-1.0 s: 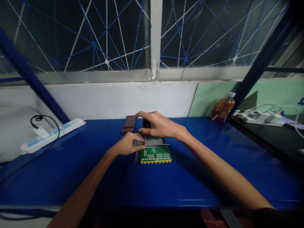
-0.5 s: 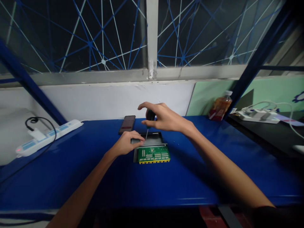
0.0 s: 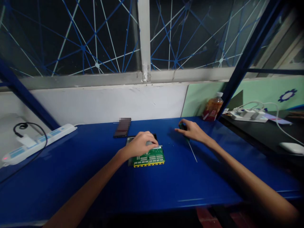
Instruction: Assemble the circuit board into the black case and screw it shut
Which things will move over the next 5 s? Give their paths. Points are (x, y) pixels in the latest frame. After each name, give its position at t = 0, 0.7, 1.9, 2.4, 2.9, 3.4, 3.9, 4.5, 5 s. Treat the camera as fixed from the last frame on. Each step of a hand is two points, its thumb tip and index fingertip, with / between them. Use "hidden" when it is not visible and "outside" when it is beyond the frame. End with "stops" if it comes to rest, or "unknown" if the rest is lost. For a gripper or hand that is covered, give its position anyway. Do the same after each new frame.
green circuit board with yellow ports: (149, 158) (149, 158) (148, 157) (148, 158) (148, 148) (150, 139) (150, 137) (148, 139) (146, 141)
green and black screwdriver: (184, 130) (180, 136) (173, 135) stops
left hand: (158, 145)/(159, 148) (158, 141)/(160, 141) (135, 171)/(138, 151) (135, 171)/(135, 153) (134, 158)/(136, 144) (139, 149)/(136, 135) (137, 144)/(137, 136) (134, 138)/(135, 138) (133, 136)/(134, 139)
right hand: (175, 129)/(179, 126) (173, 136)/(177, 132) (160, 167)/(163, 149) (161, 169)/(165, 152) (161, 156)/(164, 142) (164, 146)/(165, 133) (162, 141)/(165, 136) (161, 143)/(166, 144) (161, 144)/(166, 147)

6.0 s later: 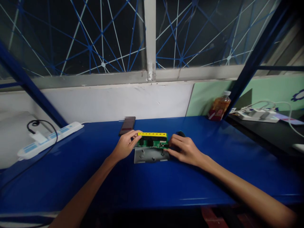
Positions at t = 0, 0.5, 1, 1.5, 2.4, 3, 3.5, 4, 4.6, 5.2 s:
green circuit board with yellow ports: (152, 141) (154, 139) (156, 139) (156, 138) (154, 142) (153, 153) stops
left hand: (140, 136)/(142, 134) (141, 137)/(142, 140) (142, 136)/(145, 138) (146, 142)/(143, 152) (144, 147)/(139, 148) (141, 155)/(135, 161) (144, 157)/(136, 163) (146, 157)/(137, 163) (145, 152)/(134, 160) (157, 167)/(157, 148)
right hand: (168, 149)/(171, 150) (170, 145)/(172, 142) (171, 142)/(175, 143) (171, 134)/(176, 142) (168, 138)/(172, 146) (164, 148)/(174, 156) (165, 150)/(174, 158) (166, 150)/(174, 159) (174, 136)/(179, 142) (178, 136)/(183, 133)

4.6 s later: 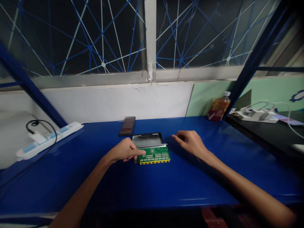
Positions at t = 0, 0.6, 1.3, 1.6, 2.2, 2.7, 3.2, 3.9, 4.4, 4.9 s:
green and black screwdriver: (184, 135) (185, 134) (185, 123) (184, 125) (185, 123) (178, 120) (177, 124) (181, 122) (182, 122) (167, 126)
left hand: (145, 153)/(134, 160) (157, 168)/(157, 148) (157, 168)/(157, 151) (157, 168)/(158, 151) (156, 158)/(157, 147) (158, 149)/(158, 141) (158, 147)/(160, 149) (160, 146)/(159, 148) (159, 144)/(160, 145) (157, 146)/(161, 145)
right hand: (174, 136)/(179, 142) (178, 136)/(182, 133) (184, 123)/(184, 121) (183, 124)/(183, 121) (186, 120)/(186, 118) (181, 116)/(180, 116) (179, 121)/(179, 118) (183, 121)/(183, 116) (183, 121)/(184, 116) (168, 127)/(167, 120)

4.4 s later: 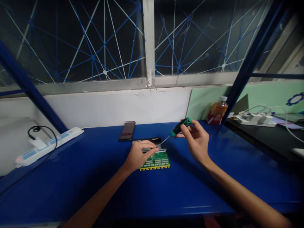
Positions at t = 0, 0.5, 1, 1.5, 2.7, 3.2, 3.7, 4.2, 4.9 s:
green and black screwdriver: (180, 128) (166, 132) (156, 137) (155, 138) (156, 139) (155, 140) stops
left hand: (159, 149)/(159, 150) (156, 151)/(160, 150) (156, 156)/(159, 157) (156, 157)/(158, 158) (155, 155)/(159, 156) (156, 156)/(159, 158) (157, 158)/(157, 159) stops
right hand: (181, 127)/(182, 122) (166, 132)/(166, 126) (156, 141)/(155, 133) (155, 142)/(154, 134) (156, 141)/(155, 131) (155, 144)/(153, 134) (153, 148)/(154, 134) (156, 149)/(152, 128) (155, 149)/(151, 128)

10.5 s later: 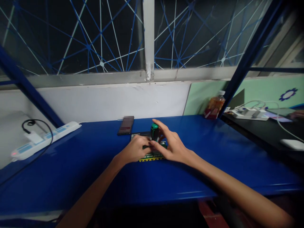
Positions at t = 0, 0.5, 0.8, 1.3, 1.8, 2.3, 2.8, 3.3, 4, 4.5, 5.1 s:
green and black screwdriver: (154, 134) (156, 137) (156, 137) (152, 135) (153, 135) (153, 132) (152, 131) (151, 133) (155, 130) (153, 129) (160, 123)
left hand: (155, 147)/(153, 153) (155, 148)/(154, 152) (156, 147)/(154, 154) (154, 148)/(152, 151) (156, 148)/(156, 150) (153, 144)/(153, 150) (153, 146)/(155, 150) (149, 153)/(151, 136) (151, 163)/(153, 147) (150, 158)/(153, 145) (152, 153)/(153, 142)
right hand: (155, 143)/(154, 120) (154, 145)/(152, 122) (156, 144)/(152, 122) (155, 145)/(150, 122) (153, 144)/(149, 123) (151, 141)/(149, 121) (151, 137)/(146, 123) (152, 140)/(144, 125) (154, 138)/(151, 120) (155, 137)/(150, 119) (157, 130)/(160, 112)

